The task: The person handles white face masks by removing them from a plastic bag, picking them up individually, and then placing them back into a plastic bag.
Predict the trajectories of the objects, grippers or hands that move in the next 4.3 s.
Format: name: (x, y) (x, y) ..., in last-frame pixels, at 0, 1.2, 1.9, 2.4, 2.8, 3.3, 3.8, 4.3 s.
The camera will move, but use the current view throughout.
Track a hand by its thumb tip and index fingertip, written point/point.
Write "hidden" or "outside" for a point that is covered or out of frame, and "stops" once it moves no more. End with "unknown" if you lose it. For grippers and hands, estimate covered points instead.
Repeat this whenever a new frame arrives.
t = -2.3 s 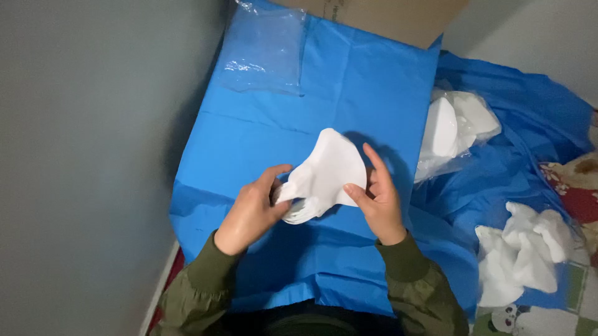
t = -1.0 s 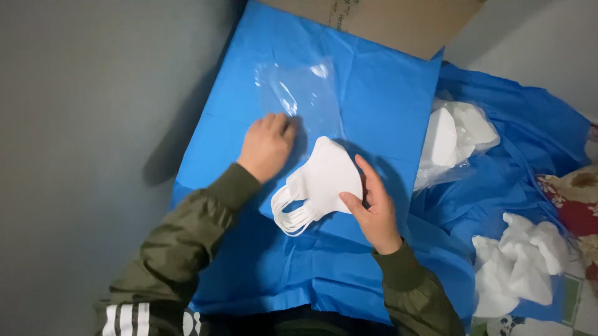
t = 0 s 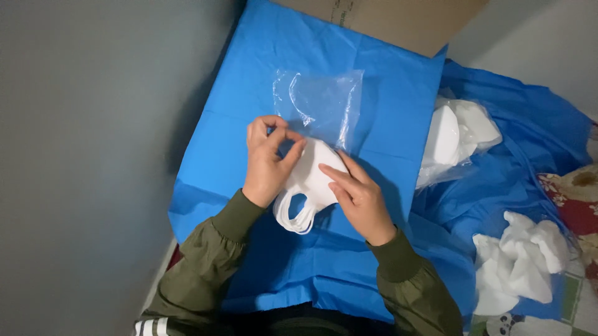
stack of white face masks: (313, 177) (307, 173) (308, 167) (308, 156) (299, 127) (289, 118) (301, 129) (301, 129)
clear plastic bag: (318, 109) (304, 118) (304, 117) (298, 118) (292, 125) (283, 123) (293, 131) (293, 132)
left hand: (303, 140)/(298, 141) (282, 159)/(285, 149) (276, 173)/(281, 161) (280, 178)/(276, 158) (285, 183)/(268, 149) (279, 180)/(257, 138) (295, 173)/(286, 136) (282, 166)/(261, 135)
right hand: (333, 181)/(319, 163) (343, 187)/(323, 157) (338, 181)/(309, 155) (324, 164)/(301, 143) (299, 143)/(273, 122) (298, 144)/(267, 117) (316, 185)/(305, 170) (315, 175)/(306, 150)

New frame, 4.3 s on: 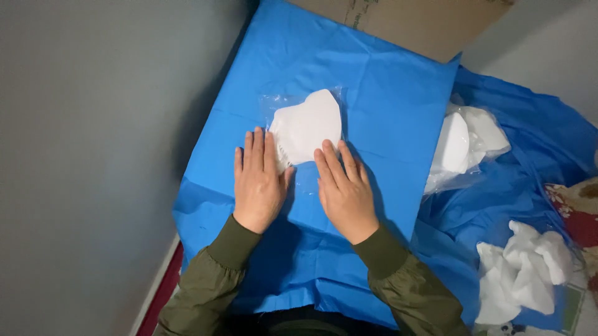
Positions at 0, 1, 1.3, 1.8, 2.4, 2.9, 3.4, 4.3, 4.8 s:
stack of white face masks: (306, 128) (306, 128) (306, 128) (316, 133) (315, 132) (334, 174) (567, 140) (493, 134) (493, 134)
clear plastic bag: (304, 133) (313, 140) (314, 140) (314, 134) (313, 131) (331, 174) (568, 142) (493, 134) (493, 134)
left hand: (290, 166)/(271, 135) (289, 168)/(294, 155) (292, 170)/(292, 171) (292, 171)/(285, 170) (290, 154)/(269, 128) (319, 193)/(326, 177) (330, 190)/(323, 156) (337, 194)/(344, 180) (336, 195)/(343, 181)
right hand: (323, 177)/(316, 152) (297, 225)/(295, 197) (354, 204)/(336, 183) (347, 164)/(344, 163) (344, 153)/(347, 158) (362, 193)/(393, 149) (558, 180)/(597, 158) (518, 297)/(541, 328) (491, 292)/(473, 312)

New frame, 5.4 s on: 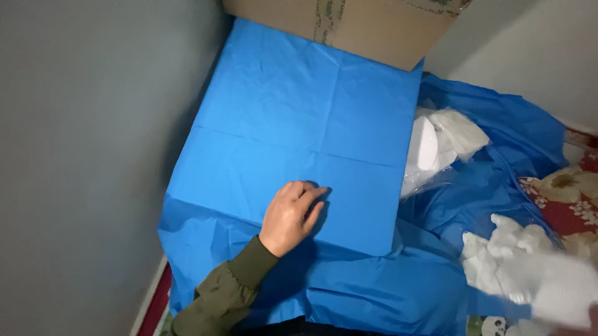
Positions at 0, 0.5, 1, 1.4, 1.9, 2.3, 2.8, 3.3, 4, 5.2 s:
stack of white face masks: (556, 289) (356, 193) (345, 189) (349, 183) (354, 170) (366, 158) (367, 157) (364, 159) (379, 115) (371, 113)
clear plastic bag: (545, 286) (339, 193) (359, 185) (267, 95) (247, 99) stops
left hand: (322, 202)/(325, 191) (326, 183)/(328, 163) (336, 167)/(337, 156) (233, 62)/(235, 58) (296, 180)/(296, 159) (295, 180)/(295, 164) (294, 179)/(294, 164) (295, 180)/(296, 159) (290, 170)/(271, 139) (277, 168)/(280, 158)
right hand: (564, 288)/(567, 279) (368, 195)/(388, 161) (338, 201)/(348, 175) (364, 190)/(373, 159) (372, 179)/(394, 148) (387, 161)/(404, 139) (389, 160)/(405, 139) (391, 161)/(399, 144) (415, 112)/(418, 109) (346, 176)/(345, 152)

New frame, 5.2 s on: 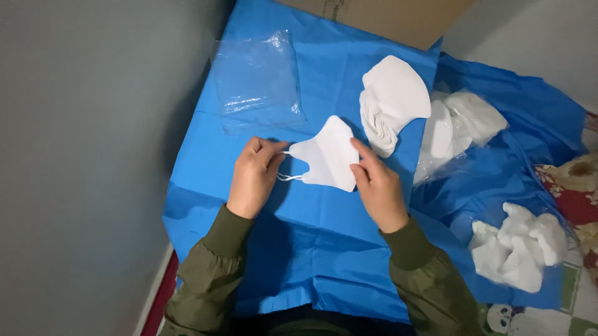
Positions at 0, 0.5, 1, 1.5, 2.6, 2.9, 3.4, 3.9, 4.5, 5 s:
white face mask: hidden hidden (397, 90) (395, 86) (351, 129) (337, 147) (326, 155) stops
left hand: (283, 156)/(286, 146) (281, 158)/(283, 150) (286, 160)/(284, 148) (285, 159)/(282, 148) (307, 166)/(283, 119) (288, 155)/(290, 138) (277, 158)/(284, 148) (281, 158)/(283, 146) (281, 157)/(283, 148) (280, 159)/(278, 140)
right hand: (356, 165)/(355, 140) (361, 156)/(357, 145) (407, 98)/(437, 75) (409, 101)/(424, 83) (392, 139)/(395, 126) (366, 161)/(369, 139) (350, 164)/(344, 152) (410, 104)/(427, 82) (408, 100)/(428, 81) (428, 101)/(430, 97)

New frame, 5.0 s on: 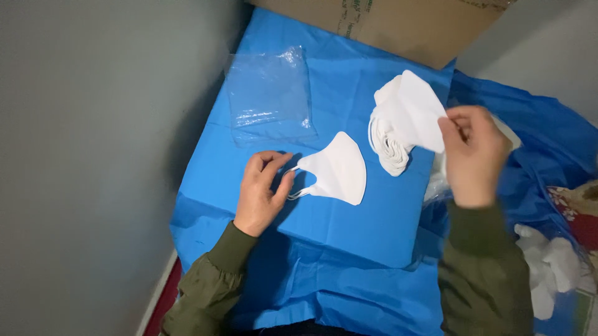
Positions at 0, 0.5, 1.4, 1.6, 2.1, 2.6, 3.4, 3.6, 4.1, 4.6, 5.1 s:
white face mask: (415, 112) (359, 166) (338, 167) (336, 170) (336, 170) (336, 170) (336, 170) (336, 170) (336, 170) hidden hidden
white face mask: hidden (413, 108) (413, 108) (413, 108) (408, 105) (410, 103) (410, 111) (407, 122) (360, 166) (340, 166) (339, 168)
left hand: (292, 173)/(290, 154) (311, 177)/(308, 149) (290, 174)/(297, 163) (297, 176)/(296, 160) (298, 174)/(295, 158) (296, 173)/(295, 159) (296, 174)/(294, 158) (298, 175)/(294, 156) (312, 170)/(315, 157) (292, 171)/(295, 159) (297, 174)/(294, 161)
right hand: (443, 122)/(446, 118) (389, 177)/(394, 150) (361, 183)/(354, 168) (374, 171)/(370, 158) (409, 127)/(437, 99) (411, 128)/(443, 97) (422, 126)/(434, 113) (412, 139)/(438, 125) (361, 186)/(374, 165) (360, 184)/(370, 155) (378, 170)/(381, 155)

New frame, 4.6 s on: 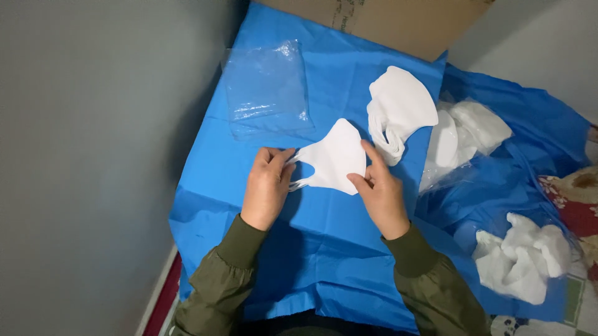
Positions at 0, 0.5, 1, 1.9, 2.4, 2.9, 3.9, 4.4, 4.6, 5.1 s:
white face mask: (406, 99) (406, 99) (406, 99) (402, 97) (348, 150) (338, 153) (334, 160) stops
left hand: (289, 164)/(291, 152) (294, 167)/(291, 153) (293, 165)/(290, 155) (295, 167)/(291, 154) (319, 176)/(292, 125) (290, 161)/(293, 144) (289, 174)/(296, 154) (299, 170)/(296, 153) stops
right hand: (356, 175)/(365, 147) (373, 161)/(376, 146) (408, 114)/(435, 94) (428, 105)/(432, 104) (383, 167)/(378, 156) (370, 168)/(372, 144) (358, 180)/(354, 161) (409, 133)/(414, 115) (413, 116)/(442, 90) (417, 113)/(429, 98)

